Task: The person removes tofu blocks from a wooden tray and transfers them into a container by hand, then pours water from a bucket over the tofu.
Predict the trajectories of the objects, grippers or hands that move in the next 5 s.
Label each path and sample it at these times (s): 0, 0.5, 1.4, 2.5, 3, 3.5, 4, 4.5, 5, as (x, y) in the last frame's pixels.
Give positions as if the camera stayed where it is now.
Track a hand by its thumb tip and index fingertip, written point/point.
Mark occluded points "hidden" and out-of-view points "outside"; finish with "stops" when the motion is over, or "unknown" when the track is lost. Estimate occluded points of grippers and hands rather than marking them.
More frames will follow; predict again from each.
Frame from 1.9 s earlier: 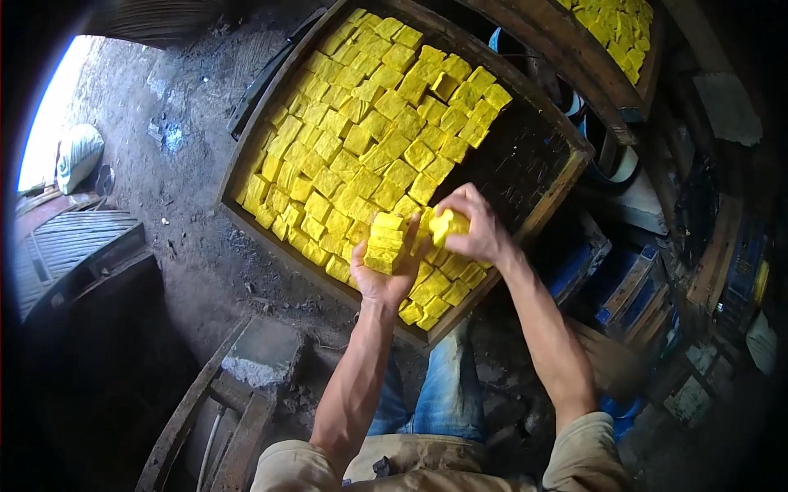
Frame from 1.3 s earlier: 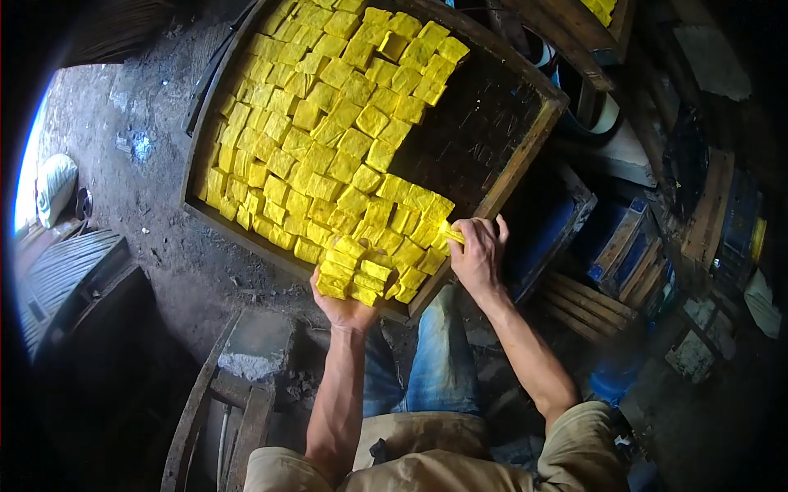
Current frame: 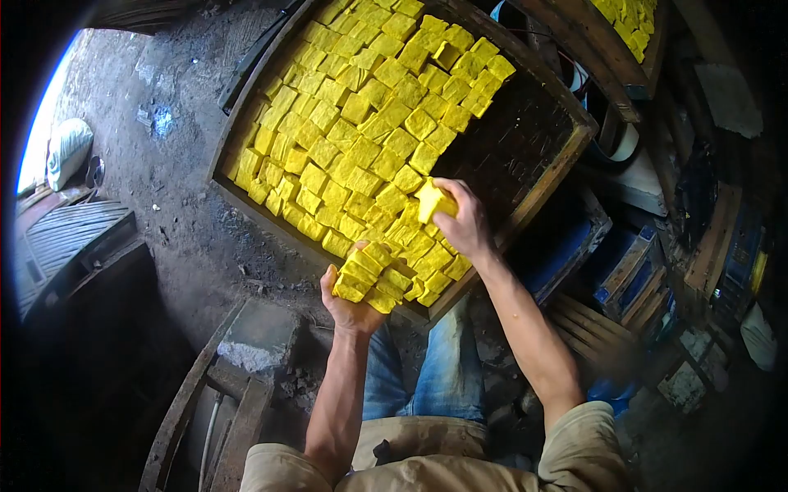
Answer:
stack of yellow tofu blocks: (371, 278) (379, 260) (385, 299) (354, 308) (340, 308) (377, 308) (498, 322) (508, 301) (520, 292)
handful of yellow tofu blocks: hidden hidden (466, 253) (427, 240) (401, 227) (441, 233) hidden hidden hidden
left hand: (323, 267)/(364, 238) (342, 241)/(376, 221) (361, 276)/(395, 260) (324, 287)/(357, 269) (311, 289)/(345, 268) (347, 291)/(392, 275) (484, 298)/(503, 295) (499, 287)/(513, 284) (517, 261)/(539, 273)
right hand: (439, 212)/(440, 179) (431, 211)/(426, 189) (474, 260)/(477, 246) (428, 251)/(436, 221) (406, 235)/(417, 202) (444, 243)/(424, 223) (525, 246)/(526, 233) (523, 238)/(525, 230) (513, 326)/(515, 293)

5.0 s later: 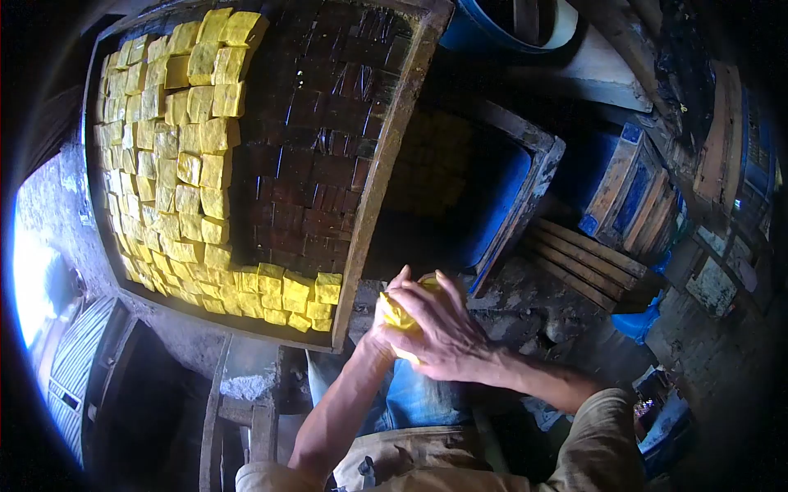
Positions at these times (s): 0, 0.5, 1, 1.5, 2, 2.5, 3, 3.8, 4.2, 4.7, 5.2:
stack of yellow tofu blocks: (404, 314) (433, 311) (418, 308) (449, 290) (419, 316) (424, 296) (437, 213) hidden hidden hidden hidden
stack of yellow tofu blocks: hidden hidden hidden hidden hidden hidden hidden hidden (215, 36) (195, 36) (169, 49)
left hand: (398, 264)/(432, 276) (420, 277)/(442, 279) (393, 280)/(421, 277) (430, 255)/(453, 256) (417, 306)/(429, 282) (416, 293)/(427, 265) (416, 206)/(415, 194) (341, 323)/(349, 285) (201, 315)/(205, 289) (171, 326)/(173, 302) (153, 332)/(154, 308)
right hand: (410, 355)/(381, 329) (458, 202)/(456, 181) (459, 184)/(461, 171) (454, 289)/(446, 251) (393, 195)/(398, 174) (403, 196)/(417, 176) (434, 215)/(427, 195) (441, 151)/(444, 119) (214, 39)/(218, 17) (197, 40)/(200, 17) (162, 55)/(182, 30)

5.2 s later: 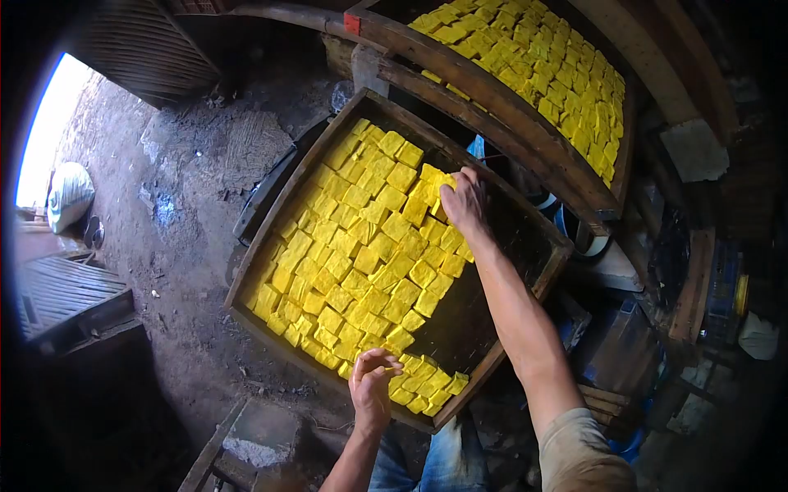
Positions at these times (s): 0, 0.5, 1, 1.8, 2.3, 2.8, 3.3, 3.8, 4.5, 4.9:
stack of yellow tofu blocks: (443, 184) (421, 174) (432, 235) (385, 321) (362, 325) (349, 319) (363, 293) (391, 337) (383, 356) (374, 356)
handful of yellow tofu blocks: hidden hidden hidden (453, 227) (433, 222) (418, 198) (424, 266) hidden hidden hidden
handful of yellow tofu blocks: hidden hidden hidden hidden hidden hidden hidden (463, 252) (453, 242) (428, 244)
left hand: (379, 369)/(381, 352) (363, 352)/(364, 335) (392, 241)/(408, 220) (359, 315)/(381, 283) (343, 320)/(353, 291) (327, 315)/(344, 285) (344, 287)/(360, 265) (358, 331)/(377, 305) (341, 339)/(377, 320) (335, 341)/(371, 321)
right hand: (443, 188)/(453, 178) (424, 174)/(431, 163) (445, 237)/(430, 206) (460, 234)/(461, 212) (436, 223)/(439, 200) (420, 199)/(422, 185) (427, 277)/(418, 254) (463, 257)/(468, 242) (451, 245)/(454, 227) (424, 248)/(433, 227)

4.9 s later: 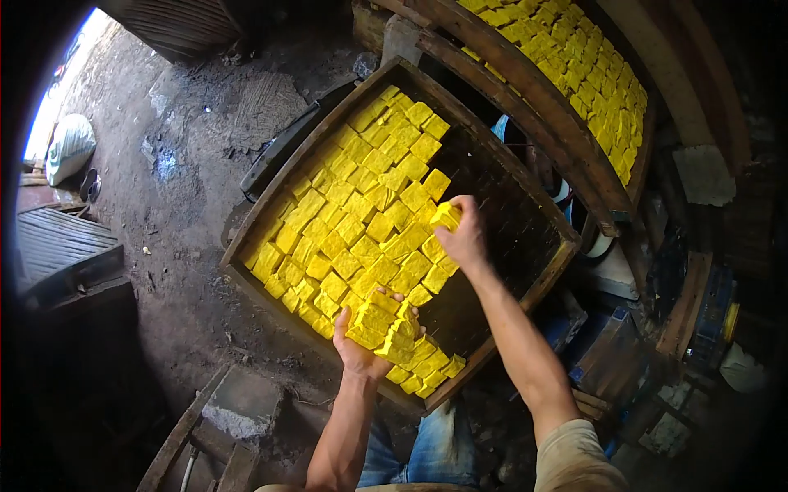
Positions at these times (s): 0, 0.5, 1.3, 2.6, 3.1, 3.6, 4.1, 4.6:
stack of yellow tofu blocks: (383, 327) (381, 324) (401, 332) (352, 347) (347, 364) (408, 403) (521, 404) (511, 394)
handful of yellow tofu blocks: (446, 218) (419, 194) hidden hidden hidden hidden hidden hidden
handful of yellow tofu blocks: hidden hidden (465, 244) (419, 227) (394, 198) (486, 252) (519, 344) hidden
left hand: (343, 307)/(383, 289) (345, 305)/(382, 284) (385, 306)/(424, 302) (330, 327)/(363, 307) (319, 347)/(357, 324) (389, 388)/(417, 367) (516, 391)/(519, 381) (508, 387)/(509, 379)
right hand: (441, 222)/(453, 202) (424, 193)/(427, 170) (455, 257)/(463, 233) (418, 228)/(426, 208) (390, 205)/(408, 181) (485, 264)/(481, 242) (517, 343)/(516, 336) (482, 324)/(486, 316)

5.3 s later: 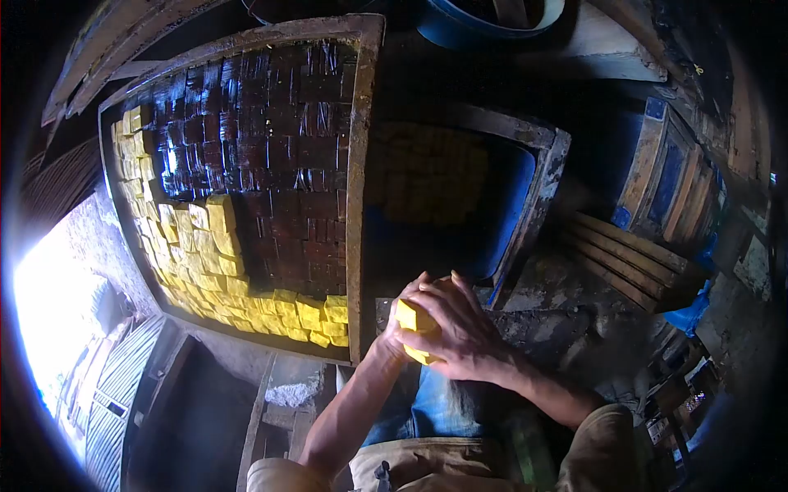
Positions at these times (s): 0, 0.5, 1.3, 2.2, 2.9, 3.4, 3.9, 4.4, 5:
stack of yellow tofu blocks: (416, 327) (429, 334) (433, 308) (408, 321) hidden hidden hidden hidden hidden
stack of yellow tofu blocks: hidden hidden hidden hidden hidden (219, 213) (219, 213) (201, 219) (192, 214)
left hand: (416, 273)/(444, 281) (416, 308)/(441, 302) (417, 270)/(447, 273) (403, 321)/(415, 287) (404, 229)/(406, 211) (379, 313)/(387, 270) (225, 337)/(228, 317) (202, 341)/(203, 326) (185, 338)/(182, 323)
right hand: (425, 361)/(398, 335) (445, 203)/(458, 186) (423, 308)/(430, 260) (435, 197)/(455, 183) (427, 208)/(425, 182) (438, 175)/(439, 156) (213, 218)/(205, 189) (194, 233)/(183, 217) (174, 229)/(173, 199)

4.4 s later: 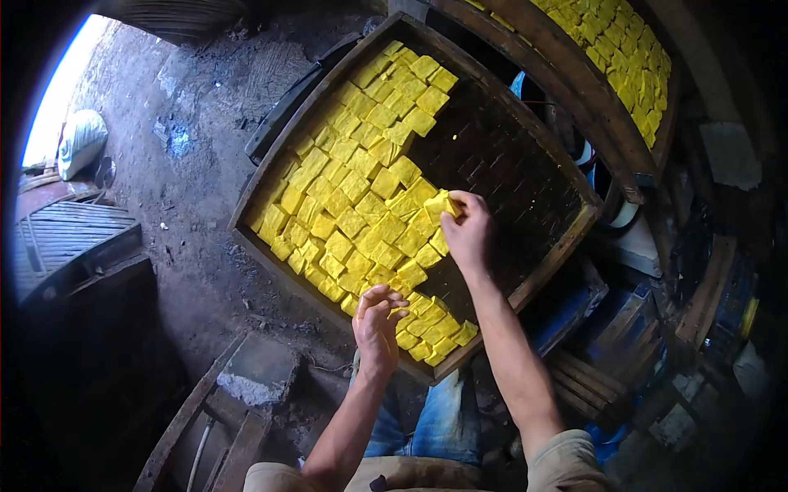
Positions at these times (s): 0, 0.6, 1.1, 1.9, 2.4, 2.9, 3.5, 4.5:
stack of yellow tofu blocks: (441, 207) (420, 192) (413, 175) (392, 236) (376, 297) (338, 297) (321, 295) (312, 258)
handful of yellow tofu blocks: hidden hidden hidden hidden (435, 241) (418, 222) (397, 204) (360, 208)
left hand: (382, 303)/(385, 289) (343, 286)/(344, 269) (335, 253)/(338, 235) (356, 221)/(389, 191) (347, 292)/(370, 252) (312, 302)/(328, 257) (286, 299)/(312, 255) (283, 261)/(289, 237)
right hand: (446, 214)/(453, 198) (417, 192)/(432, 171) (407, 173)/(423, 145) (381, 259)/(380, 209) (452, 242)/(460, 217) (425, 224)/(429, 210) (396, 213)/(411, 191) (363, 218)/(365, 183)

